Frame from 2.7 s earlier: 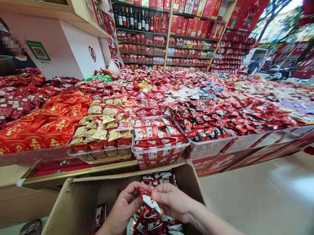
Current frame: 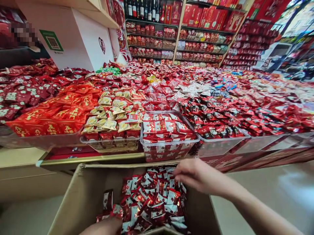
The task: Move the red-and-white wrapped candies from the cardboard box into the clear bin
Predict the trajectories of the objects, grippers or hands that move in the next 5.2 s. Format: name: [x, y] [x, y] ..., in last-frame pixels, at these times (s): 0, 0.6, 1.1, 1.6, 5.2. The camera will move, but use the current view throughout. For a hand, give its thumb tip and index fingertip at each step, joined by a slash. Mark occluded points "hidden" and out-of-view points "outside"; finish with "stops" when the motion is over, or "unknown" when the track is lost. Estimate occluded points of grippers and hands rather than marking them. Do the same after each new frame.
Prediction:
red-and-white wrapped candy: hidden hidden [142, 198] [156, 184] hidden
right hand: [179, 178]/[173, 179] [177, 188]/[175, 189] [167, 188]/[162, 183] [160, 178]/[161, 183] [153, 193]/[159, 200]

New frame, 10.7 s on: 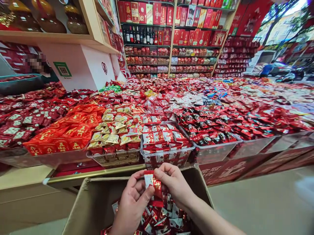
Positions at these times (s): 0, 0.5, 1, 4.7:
red-and-white wrapped candy: [154, 189] [152, 181] [156, 177] hidden
right hand: [156, 168]/[160, 177] [156, 173]/[158, 175] [160, 169]/[163, 175] [166, 196]/[162, 193]

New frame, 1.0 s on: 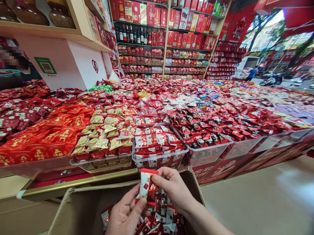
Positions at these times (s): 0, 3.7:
right hand: [152, 178]/[156, 183] [159, 207]/[155, 203]

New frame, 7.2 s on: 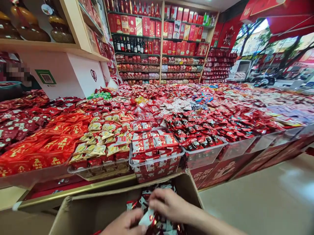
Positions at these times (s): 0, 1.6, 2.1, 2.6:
red-and-white wrapped candy: [148, 219] [156, 191] [173, 140] [163, 161]
right hand: [151, 207]/[151, 208] [163, 177]/[162, 181] [175, 135]/[172, 136] [168, 147]/[166, 149]

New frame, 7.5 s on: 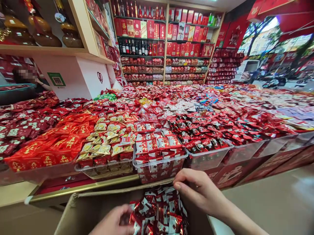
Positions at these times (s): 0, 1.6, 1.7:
red-and-white wrapped candy: [135, 222] [146, 200] [149, 201]
left hand: [140, 222]/[137, 221] [147, 195]/[134, 175] [150, 194]/[136, 174]
right hand: [175, 183]/[174, 186] [158, 205]/[156, 204] [159, 203]/[161, 204]

